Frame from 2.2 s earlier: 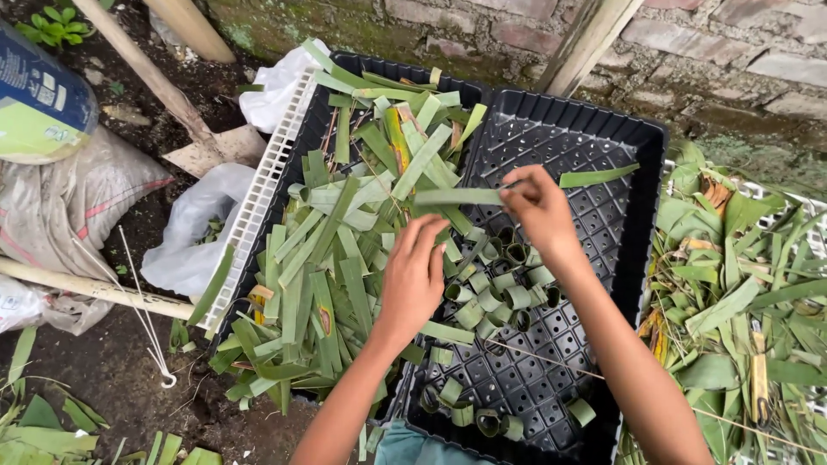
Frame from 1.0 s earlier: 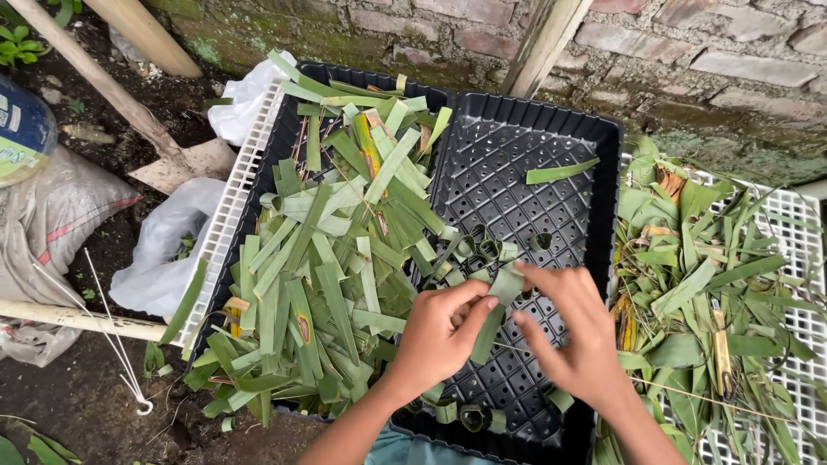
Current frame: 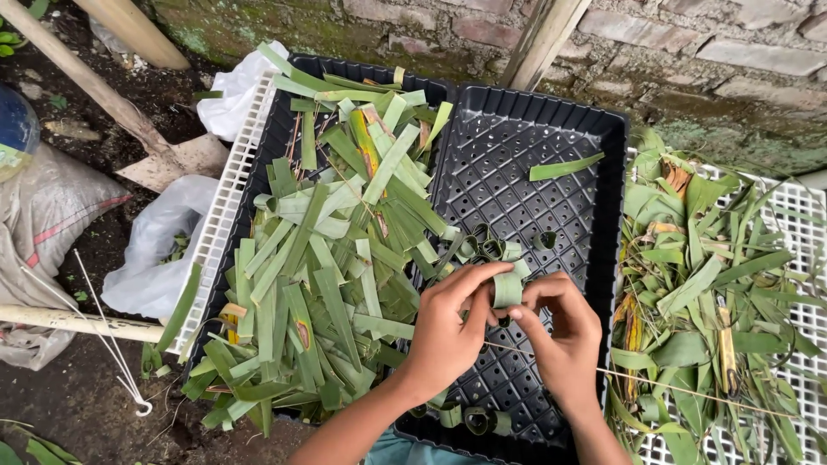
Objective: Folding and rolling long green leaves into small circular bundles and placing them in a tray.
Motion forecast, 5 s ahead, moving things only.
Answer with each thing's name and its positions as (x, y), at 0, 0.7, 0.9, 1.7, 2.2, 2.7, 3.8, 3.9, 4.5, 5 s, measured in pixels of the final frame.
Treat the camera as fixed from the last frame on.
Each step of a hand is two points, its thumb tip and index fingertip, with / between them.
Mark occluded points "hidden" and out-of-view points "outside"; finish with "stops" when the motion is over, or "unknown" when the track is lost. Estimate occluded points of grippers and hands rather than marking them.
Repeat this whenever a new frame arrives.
green leaf strip: (507, 289) (511, 299) (496, 313) (440, 309) (470, 314) (478, 305) (492, 313) (491, 312) (494, 325) (477, 302)
long thin wooden skewer: (633, 377) (633, 377) (633, 377) (630, 403) (626, 388) (627, 376) (625, 350) (627, 358) (633, 337) (629, 341)
left hand: (491, 290)/(512, 267) (502, 331)/(502, 302) (488, 329)/(489, 323) (441, 321)/(439, 314) (473, 330)/(468, 327) (482, 321)/(481, 323) (479, 324)/(488, 308) (489, 326)/(494, 320) (489, 331)/(493, 339) (477, 314)/(478, 315)
right hand: (511, 308)/(521, 304) (509, 315)/(506, 316) (499, 318)/(498, 333) (506, 336)/(500, 337) (494, 334)/(490, 336) (494, 324)/(498, 338) (505, 328)/(502, 328) (502, 331)/(499, 329) (504, 337)/(504, 339) (506, 318)/(507, 314)

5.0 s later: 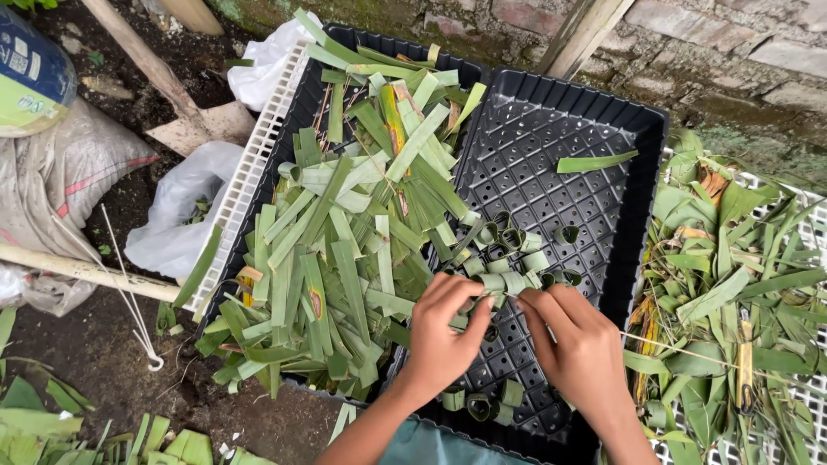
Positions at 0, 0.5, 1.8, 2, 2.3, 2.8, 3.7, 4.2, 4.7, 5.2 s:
green leaf strip: (492, 287) (470, 268) hidden hidden hidden hidden hidden hidden hidden hidden
green leaf strip: hidden hidden (397, 238) (412, 251) (415, 272) (429, 295) (458, 310) (463, 302) (471, 297) (477, 289)
long thin wooden skewer: (646, 341) (637, 292) (629, 298) stops
left hand: (491, 299)/(492, 300) (466, 273)/(468, 259) (404, 257)/(407, 253) (415, 266)/(418, 268) (419, 268)/(424, 269) (435, 283)/(438, 267) (441, 283)/(456, 269) (451, 289)/(461, 270) (462, 300)/(468, 280) (465, 297)/(464, 275)
right hand: (521, 305)/(522, 301) (504, 320)/(503, 315) (412, 286)/(424, 292) (430, 261)/(421, 252) (422, 233)/(423, 230) (436, 262)/(444, 267) (459, 295)/(453, 276) (454, 349)/(457, 292) (471, 297)/(476, 306) (477, 292)/(486, 308)

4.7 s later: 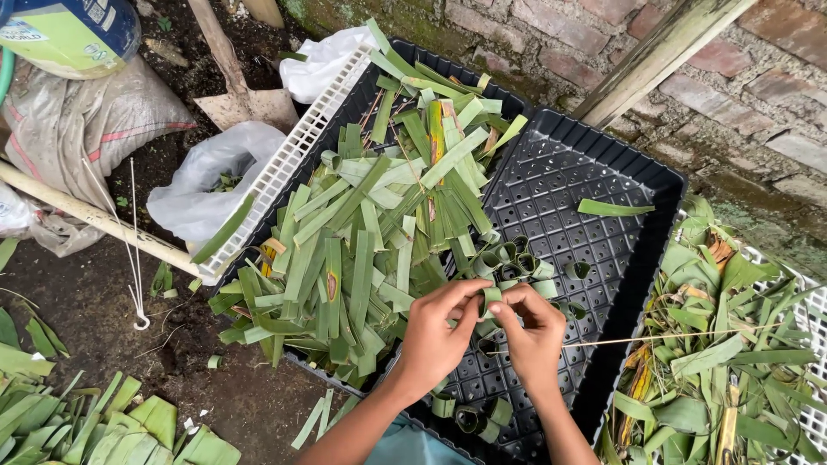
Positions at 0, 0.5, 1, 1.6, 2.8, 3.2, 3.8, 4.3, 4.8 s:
green leaf strip: (490, 301) (496, 295) (503, 295) (483, 282) (505, 298) (512, 299) (512, 301) (516, 303) (512, 313)
long thin wooden skewer: (633, 340) (633, 340) (633, 340) (633, 340) (640, 387) (646, 391) (646, 381) (649, 381) (651, 376)
left hand: (480, 302)/(491, 283) (485, 299)/(488, 278) (497, 316)/(499, 302) (478, 294)/(480, 291) (504, 309)/(502, 302) (507, 311)/(508, 310) (509, 309)/(509, 300) (510, 312)/(513, 308) (500, 311)/(513, 302)
right hand: (489, 302)/(491, 311) (494, 300)/(500, 316) (499, 298)/(503, 315) (517, 356)/(537, 326) (524, 323)/(513, 324) (522, 324)/(518, 329) (531, 326)/(519, 328) (525, 325)/(520, 333) (533, 331)/(524, 337)

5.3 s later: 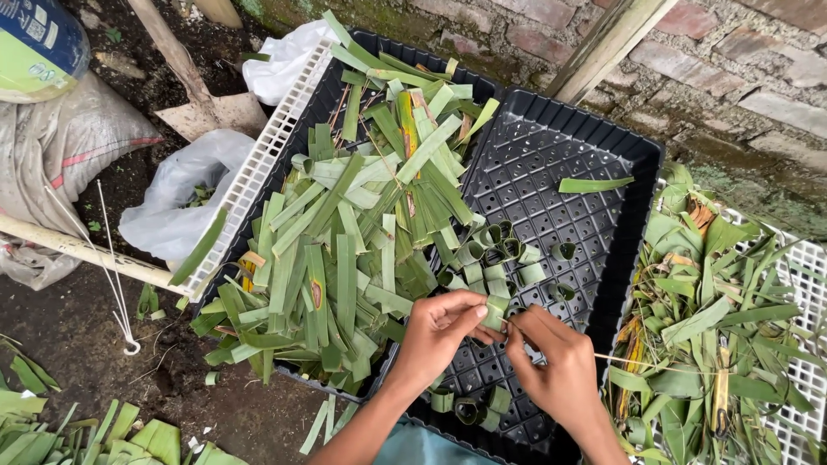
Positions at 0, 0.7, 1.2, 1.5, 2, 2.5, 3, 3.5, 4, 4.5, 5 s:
green leaf strip: (495, 313) (491, 317) (495, 317) (501, 313) (497, 310) (490, 308) (489, 305) (492, 306) (491, 297) (488, 281) (476, 272)
long thin wooden skewer: (640, 364) (632, 359) (632, 378) (633, 379) (632, 373) (623, 379) (604, 383) (617, 384) (622, 366) (647, 360) (613, 366)
left hand: (488, 314)/(500, 307) (484, 317)/(492, 309) (488, 316)/(499, 314) (493, 313)/(506, 316) (491, 310)/(501, 313) (487, 306)/(498, 311) (481, 306)/(493, 305) (487, 316)/(496, 311) (489, 313)/(494, 307) (487, 298)/(486, 280) (468, 279)/(476, 268)
right hand: (515, 330)/(506, 339) (506, 333)/(501, 343) (508, 335)/(501, 347) (519, 326)/(513, 335) (516, 326)/(503, 336) (506, 322)/(500, 334) (500, 319)/(497, 334) (506, 321)/(498, 332) (502, 317)/(496, 321) (534, 309)/(529, 314) (501, 304)/(489, 289)

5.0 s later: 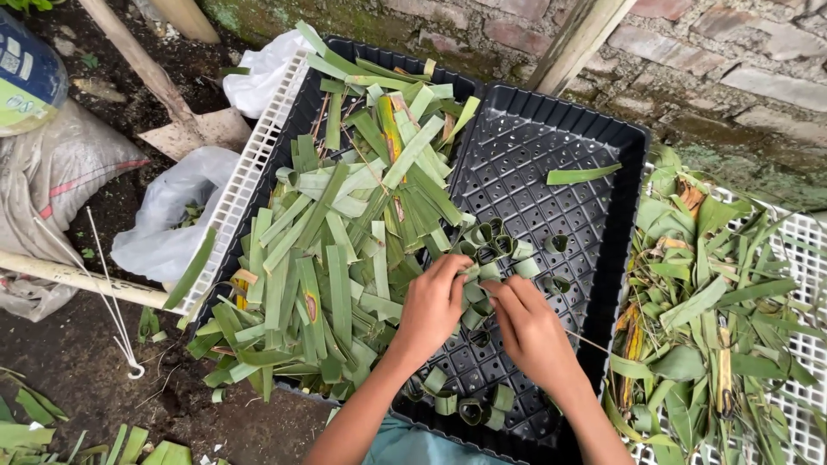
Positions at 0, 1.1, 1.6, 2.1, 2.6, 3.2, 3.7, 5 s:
narrow green leaf strip: hidden hidden (422, 197) (439, 220) (437, 250) (384, 231) stops
wide green leaf strip: hidden hidden hidden hidden hidden (437, 199) (456, 217) (508, 343)
pale green leaf strip: hidden hidden hidden hidden hidden hidden (443, 183) (464, 244)
long thin wooden skewer: (614, 354) hidden (640, 377) stops
left hand: (461, 279)/(469, 267) (380, 271)/(390, 264) (398, 254)/(409, 249) (431, 236)/(434, 228) (439, 257)/(447, 253) (425, 231)/(417, 223) (473, 260)/(453, 282) (522, 324)/(527, 323)
right hand: (496, 302)/(483, 289) (424, 249)/(441, 225) (432, 213)/(450, 209) (445, 239)/(462, 236) (473, 255)/(477, 245) (466, 216)/(472, 234) (481, 289)/(478, 298) (543, 298)/(526, 286)

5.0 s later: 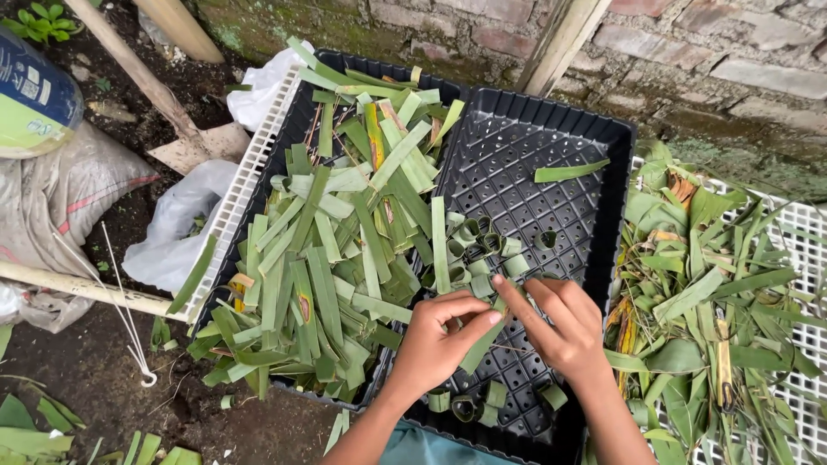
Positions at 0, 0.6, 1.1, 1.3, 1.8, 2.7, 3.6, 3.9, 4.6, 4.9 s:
wide green leaf strip: (486, 336) (490, 321) (498, 313) (496, 310) (501, 301) (511, 296) (460, 279) (447, 280) (485, 278) (493, 279)
long thin wooden skewer: (620, 367) (620, 367) (620, 367) (620, 367) (620, 367) (620, 367) (617, 357) (604, 379) (615, 374) (616, 372)
left hand: (499, 316)/(506, 316) (493, 301)/(503, 297) (490, 308)/(507, 301) (492, 307)/(505, 305) (496, 308)/(505, 296) (504, 312)/(508, 299) (458, 293)/(457, 284) (446, 295)/(447, 285) (484, 292)/(482, 285) (492, 290)/(493, 283)
right hand: (519, 291)/(501, 279) (502, 306)/(505, 281) (490, 320)/(492, 298) (489, 326)/(492, 299) (503, 318)/(516, 317) (507, 305)/(512, 311) (504, 320)/(502, 318) (497, 319)/(489, 322) (508, 303)/(497, 301) (509, 302)/(506, 308)

